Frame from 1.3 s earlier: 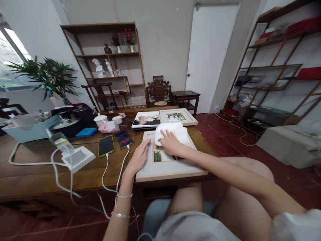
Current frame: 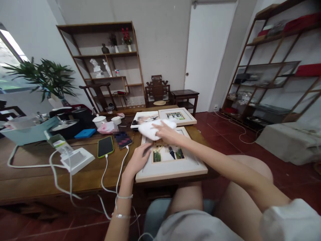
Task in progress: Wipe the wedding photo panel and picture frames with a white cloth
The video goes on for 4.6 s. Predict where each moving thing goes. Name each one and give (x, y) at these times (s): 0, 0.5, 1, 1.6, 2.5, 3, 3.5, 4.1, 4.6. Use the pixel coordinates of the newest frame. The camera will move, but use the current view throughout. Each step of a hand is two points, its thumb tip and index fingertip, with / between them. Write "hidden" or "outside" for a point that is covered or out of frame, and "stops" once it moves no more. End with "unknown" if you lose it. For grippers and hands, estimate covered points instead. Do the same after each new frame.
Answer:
white cloth: (156, 128) (184, 129) (199, 155) (185, 130) (181, 129) (180, 157) (182, 129) (180, 149) (183, 140)
right hand: (162, 137)/(158, 138) (183, 137)/(181, 138) (195, 171)/(189, 172) (179, 140)/(176, 138) (177, 139)/(173, 137) (173, 179)/(167, 172) (177, 138)/(172, 135) (172, 166)/(167, 159) (175, 148)/(171, 146)

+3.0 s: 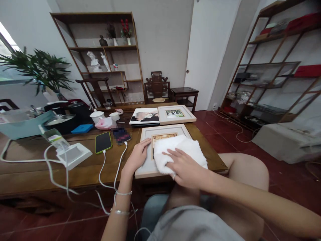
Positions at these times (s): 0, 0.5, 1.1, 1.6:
white cloth: (180, 153) (182, 126) (179, 146) (183, 137)
right hand: (172, 175)/(165, 168) (176, 135)/(172, 132) (171, 162)/(165, 156) (174, 145)/(170, 143)

